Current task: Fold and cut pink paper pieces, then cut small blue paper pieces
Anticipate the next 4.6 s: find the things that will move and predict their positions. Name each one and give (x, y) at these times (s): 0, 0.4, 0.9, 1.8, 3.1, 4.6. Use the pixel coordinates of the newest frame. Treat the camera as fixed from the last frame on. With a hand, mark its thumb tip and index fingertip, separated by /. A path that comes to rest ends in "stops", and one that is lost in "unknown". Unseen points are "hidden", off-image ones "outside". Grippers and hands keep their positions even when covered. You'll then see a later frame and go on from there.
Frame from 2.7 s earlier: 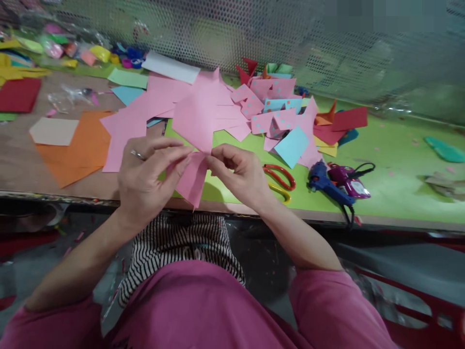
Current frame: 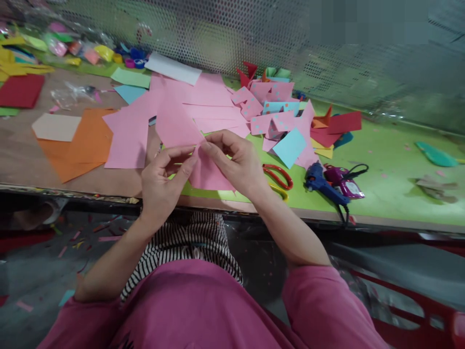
folded pink paper glasses: (192, 139) (190, 136) (189, 140) (191, 144) (199, 170) (201, 166)
left hand: (198, 157)/(193, 149) (196, 149)/(187, 147) (198, 152)/(191, 154) (195, 153)/(196, 155) (177, 179)/(185, 176) (222, 200)/(226, 179)
right hand: (198, 142)/(200, 147) (196, 143)/(199, 151) (196, 148)/(199, 156) (199, 148)/(201, 157) (221, 190)/(214, 188) (231, 182)/(225, 172)

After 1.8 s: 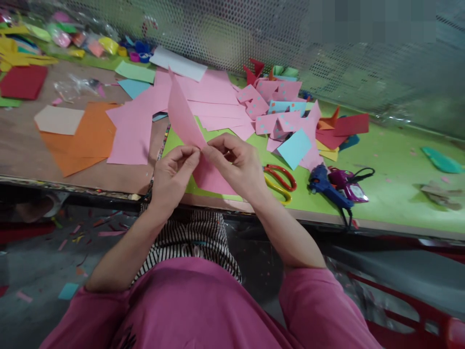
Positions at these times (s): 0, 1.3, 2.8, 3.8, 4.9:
folded pink paper glasses: (196, 142) (202, 169) (204, 165) (205, 173) (204, 181)
left hand: (199, 151)/(201, 153) (180, 177)/(188, 174) (225, 200)/(229, 178) (202, 152)/(199, 146) unknown
right hand: (204, 146)/(205, 155) (224, 189)/(217, 187) (234, 181)/(229, 171) (213, 149)/(218, 152) (217, 155)/(220, 150)

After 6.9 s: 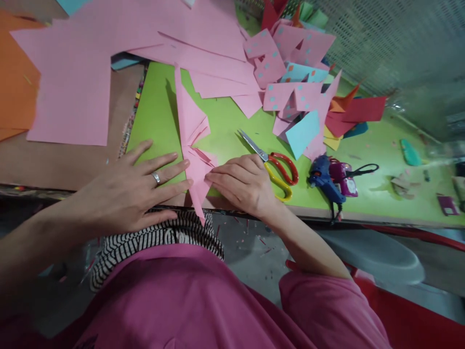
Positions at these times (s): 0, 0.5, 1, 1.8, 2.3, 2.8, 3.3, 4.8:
folded pink paper glasses: (193, 150) (192, 143) (192, 142) (190, 141) (187, 140) (181, 139) (184, 134) (187, 135)
left hand: (175, 206)/(188, 181) (175, 219)/(189, 180) (172, 211)/(197, 176) (173, 212)/(190, 177) (172, 212)/(197, 183) (175, 219)/(197, 180) (177, 215)/(194, 174) (228, 119)/(205, 122)
right hand: (211, 182)/(205, 178) (207, 178)/(207, 180) (206, 177)/(211, 180) (206, 176)/(209, 175) (214, 180)/(202, 177) (212, 180)/(199, 174) (211, 180)/(197, 170) (236, 139)/(229, 154)

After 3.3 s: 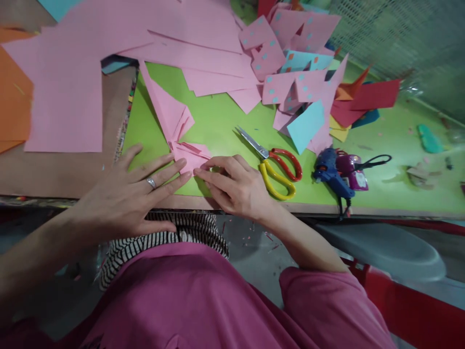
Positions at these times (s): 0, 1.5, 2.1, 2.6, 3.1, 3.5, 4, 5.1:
folded pink paper glasses: (179, 136) (179, 137) (188, 132) (186, 139) (187, 140) (187, 137) (181, 131) (176, 120)
left hand: (177, 217)/(191, 175) (220, 118)/(198, 122) (221, 124)/(209, 126) (228, 126)/(211, 130) (220, 128)/(207, 129) (209, 131)/(199, 131) (191, 111)/(178, 119) (175, 106)/(173, 117)
right hand: (208, 180)/(194, 171) (227, 139)/(224, 153) (217, 127)/(229, 141) (214, 132)/(225, 146) (220, 136)/(226, 145) (221, 126)/(223, 134) (221, 115)/(223, 128) (195, 125)/(192, 97)

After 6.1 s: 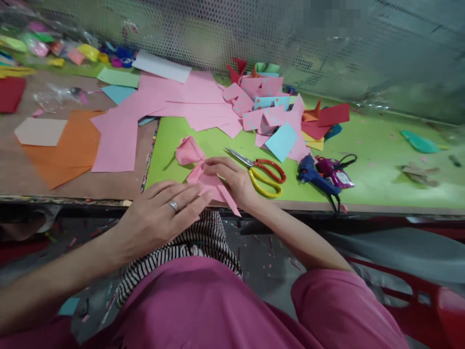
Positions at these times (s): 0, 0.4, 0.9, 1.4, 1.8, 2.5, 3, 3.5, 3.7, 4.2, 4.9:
left hand: (193, 206)/(214, 194) (196, 208)/(203, 195) (202, 210)/(198, 174) (205, 211)/(202, 181) (206, 216)/(201, 183) (206, 213)/(200, 181) (209, 214)/(206, 180) (207, 202)/(200, 169) (207, 204)/(202, 168) (210, 202)/(203, 166) (201, 198)/(201, 199)
right hand: (207, 177)/(198, 173) (215, 203)/(208, 196) (212, 202)/(207, 197) (213, 200)/(208, 197) (213, 201)/(209, 200) (214, 201)/(210, 200) (213, 201)/(209, 199) (213, 201)/(209, 199) (213, 201)/(209, 199) (212, 203)/(208, 198) (214, 196)/(214, 194)

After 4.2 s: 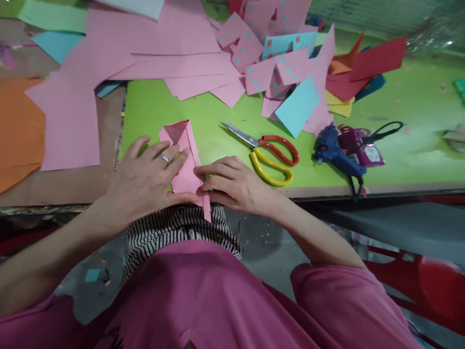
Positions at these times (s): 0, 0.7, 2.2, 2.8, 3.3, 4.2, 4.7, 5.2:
folded pink paper glasses: (186, 164) (188, 152) (193, 147) (178, 110) (179, 102) (180, 115) (178, 117) (181, 110)
left hand: (200, 198)/(190, 150) (189, 193)/(189, 193) (175, 171)/(180, 163) (148, 105)/(144, 86) (148, 97)/(147, 93) (166, 104)/(165, 79) (170, 117)/(163, 114) (170, 126)/(163, 111)
right hand: (203, 198)/(200, 191) (205, 191)/(206, 187) (184, 162)/(186, 155) (162, 50)/(166, 43) (207, 95)/(214, 97) (177, 90)/(179, 93) (160, 91)/(163, 97) (161, 84)/(167, 92)

